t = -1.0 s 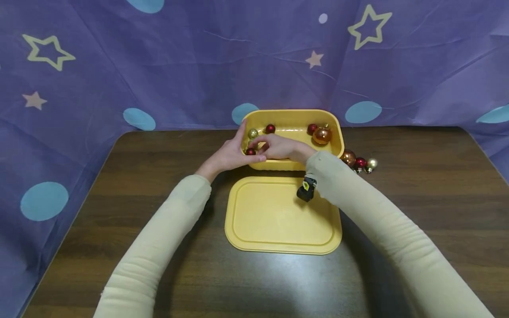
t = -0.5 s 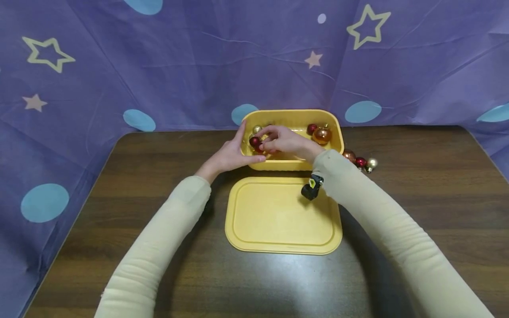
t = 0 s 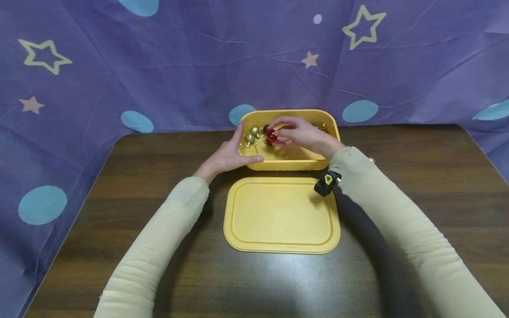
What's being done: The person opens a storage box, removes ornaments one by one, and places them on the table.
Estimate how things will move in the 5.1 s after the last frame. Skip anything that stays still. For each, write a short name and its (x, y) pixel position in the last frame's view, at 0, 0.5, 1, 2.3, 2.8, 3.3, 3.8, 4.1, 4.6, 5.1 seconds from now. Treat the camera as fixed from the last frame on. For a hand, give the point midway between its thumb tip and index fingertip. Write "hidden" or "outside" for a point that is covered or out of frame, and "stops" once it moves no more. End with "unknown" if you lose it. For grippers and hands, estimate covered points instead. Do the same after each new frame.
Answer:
small shiny red ornament: (271, 135) (290, 133) (316, 130) (369, 148) (382, 159) (382, 161) stops
right hand: (266, 132) (283, 130) (305, 130) (363, 146) (378, 154) (378, 160) (377, 160) (378, 160) (386, 146) (363, 149)

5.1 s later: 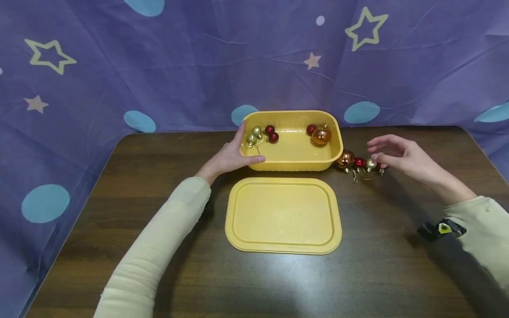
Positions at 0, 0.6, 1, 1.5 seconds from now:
right hand: (364, 150) (336, 142) (311, 142) (289, 142)

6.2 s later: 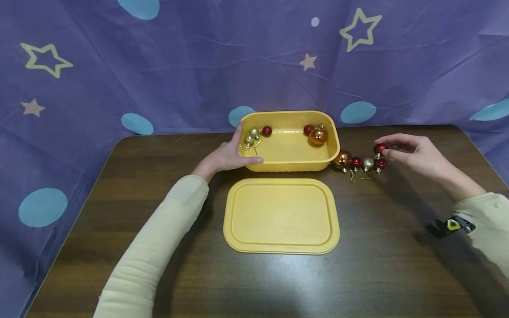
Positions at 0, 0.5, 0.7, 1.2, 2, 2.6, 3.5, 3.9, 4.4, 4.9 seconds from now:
small shiny red ornament: (380, 149) (394, 162) (394, 164) stops
right hand: (374, 147) (388, 159) (390, 161) (386, 164) (386, 164) (385, 148) (324, 138) (309, 132) (299, 127) (297, 127)

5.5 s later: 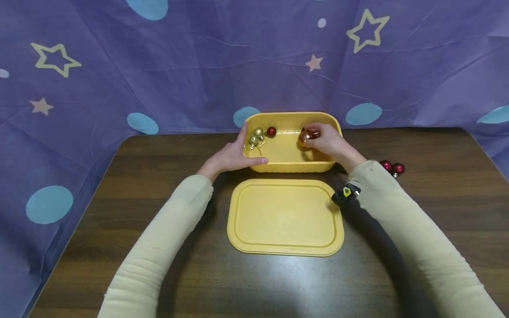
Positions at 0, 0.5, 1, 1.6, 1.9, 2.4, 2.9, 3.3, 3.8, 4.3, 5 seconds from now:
large copper ornament: (307, 139) (301, 138) (309, 131) (328, 135) (334, 141) (348, 149) (356, 167) (350, 181) (348, 181) (351, 183) (353, 182)
right hand: (299, 136) (294, 134) (305, 127) (326, 134) (332, 140) (346, 147) (355, 167) (349, 180) stops

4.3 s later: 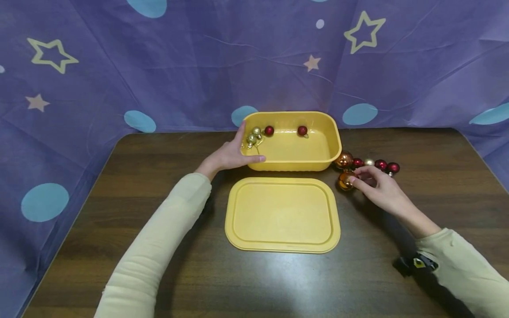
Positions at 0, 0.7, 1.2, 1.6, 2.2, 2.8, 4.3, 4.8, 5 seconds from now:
small matte red ornament: (302, 131) (302, 131) (302, 131) (302, 131) (302, 131) (302, 131) (302, 131) (300, 132) (298, 140)
right hand: (347, 176) (348, 180) (347, 178) (352, 177) (356, 160) (336, 141) (295, 130) (291, 128) (288, 133)

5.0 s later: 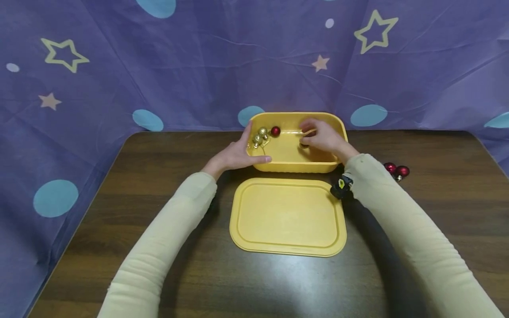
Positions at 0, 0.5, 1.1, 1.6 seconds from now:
small matte red ornament: (305, 141) (300, 144) (306, 140) (328, 144)
right hand: (295, 134) (292, 142) (298, 136) (320, 139)

